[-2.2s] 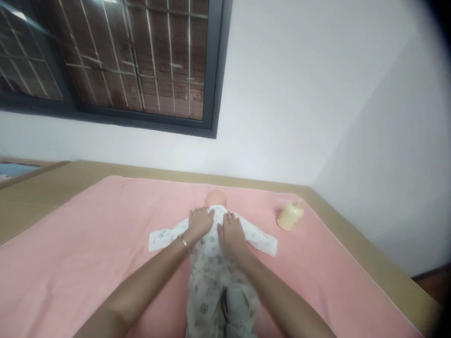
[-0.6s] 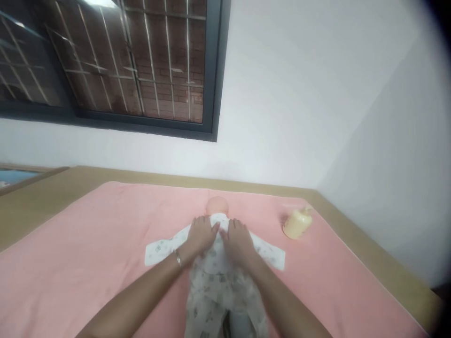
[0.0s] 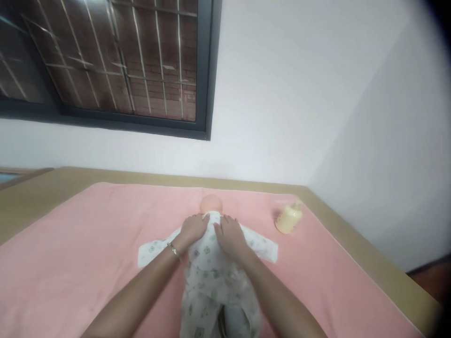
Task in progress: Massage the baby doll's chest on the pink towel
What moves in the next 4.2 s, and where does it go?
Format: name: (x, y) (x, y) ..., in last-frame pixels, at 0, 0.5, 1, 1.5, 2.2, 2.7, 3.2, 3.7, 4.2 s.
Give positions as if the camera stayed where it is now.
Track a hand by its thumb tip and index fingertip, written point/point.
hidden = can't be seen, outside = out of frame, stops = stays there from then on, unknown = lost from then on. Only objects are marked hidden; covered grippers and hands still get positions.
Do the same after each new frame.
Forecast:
left hand: (209, 216)/(205, 223) (212, 215)/(203, 221) (211, 216)/(203, 222) (211, 216)/(203, 222) (210, 224)/(204, 219) (207, 215)/(198, 217) (210, 222)/(204, 220) (215, 232)/(206, 219) (219, 234)/(204, 221)
right hand: (217, 221)/(219, 222) (218, 213)/(221, 222) (217, 215)/(221, 223) (217, 214)/(220, 224) (216, 228)/(221, 219) (219, 227)/(224, 221) (221, 226)/(223, 222) (222, 216)/(224, 224) (222, 214)/(223, 221)

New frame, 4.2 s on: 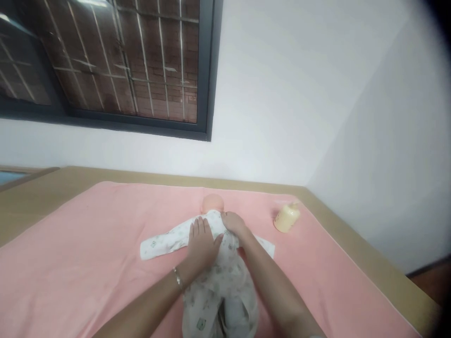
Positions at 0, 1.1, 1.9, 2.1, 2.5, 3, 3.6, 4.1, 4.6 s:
left hand: (219, 231)/(205, 219) (215, 211)/(206, 219) (212, 214)/(204, 220) (212, 214)/(204, 220) (215, 220)/(207, 216) (221, 267)/(228, 252) (222, 275)/(227, 268) stops
right hand: (223, 212)/(223, 219) (218, 213)/(222, 220) (217, 213)/(221, 221) (217, 213)/(222, 220) (219, 212)/(222, 220) (213, 219)/(206, 204) (202, 231)/(195, 219) stops

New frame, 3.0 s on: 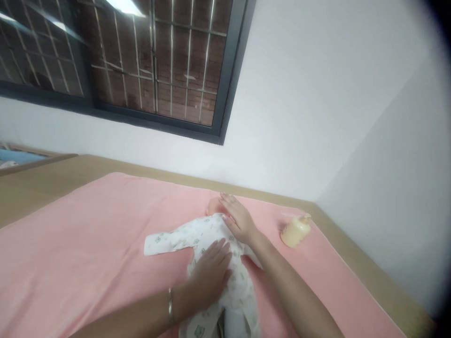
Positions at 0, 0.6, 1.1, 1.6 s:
left hand: (226, 269)/(233, 254) (226, 278)/(232, 271) (224, 278)/(232, 271) (224, 274)/(234, 268)
right hand: (222, 218)/(216, 202) (209, 229)/(203, 217) stops

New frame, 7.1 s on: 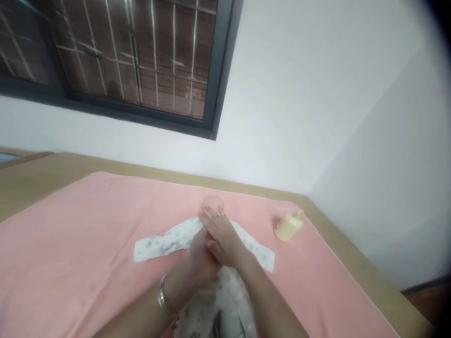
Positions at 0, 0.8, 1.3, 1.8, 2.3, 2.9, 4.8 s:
right hand: (203, 243)/(199, 215) (206, 230)/(199, 220) (206, 230)/(198, 222) (207, 232)/(200, 219) (201, 231)/(196, 222) (205, 231)/(202, 217) (224, 220)/(224, 224)

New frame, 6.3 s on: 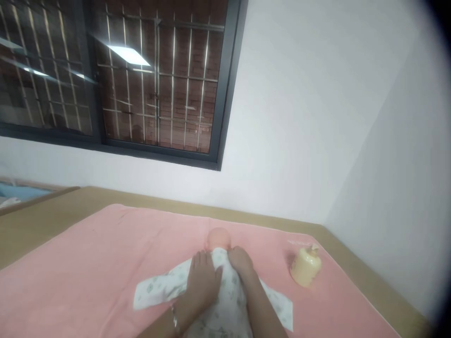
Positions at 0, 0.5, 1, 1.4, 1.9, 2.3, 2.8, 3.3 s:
baby doll in white patterned onesie: (219, 305) (220, 320) stops
left hand: (218, 265)/(210, 255) (222, 266)/(211, 256) (217, 253)/(210, 258) (221, 251)/(211, 258) (219, 251)/(212, 259) (220, 251)/(212, 258) (220, 252)/(211, 258) (216, 257)/(212, 257)
right hand: (232, 251)/(231, 257) (229, 256)/(230, 260) (228, 256)/(231, 259) (225, 251)/(231, 262) (225, 252)/(230, 261) (226, 253)/(231, 261) (226, 253)/(230, 261) (227, 264)/(230, 259)

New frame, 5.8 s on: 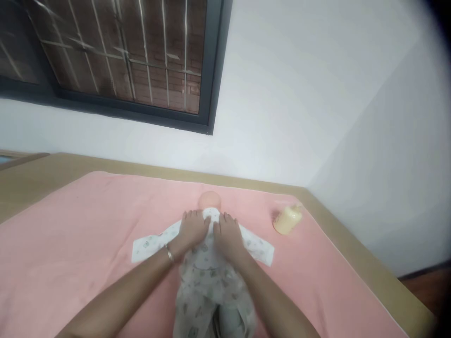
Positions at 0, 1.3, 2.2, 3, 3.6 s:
right hand: (218, 221)/(218, 218) (222, 209)/(223, 218) (217, 212)/(220, 219) (217, 213)/(220, 219) (219, 210)/(222, 218)

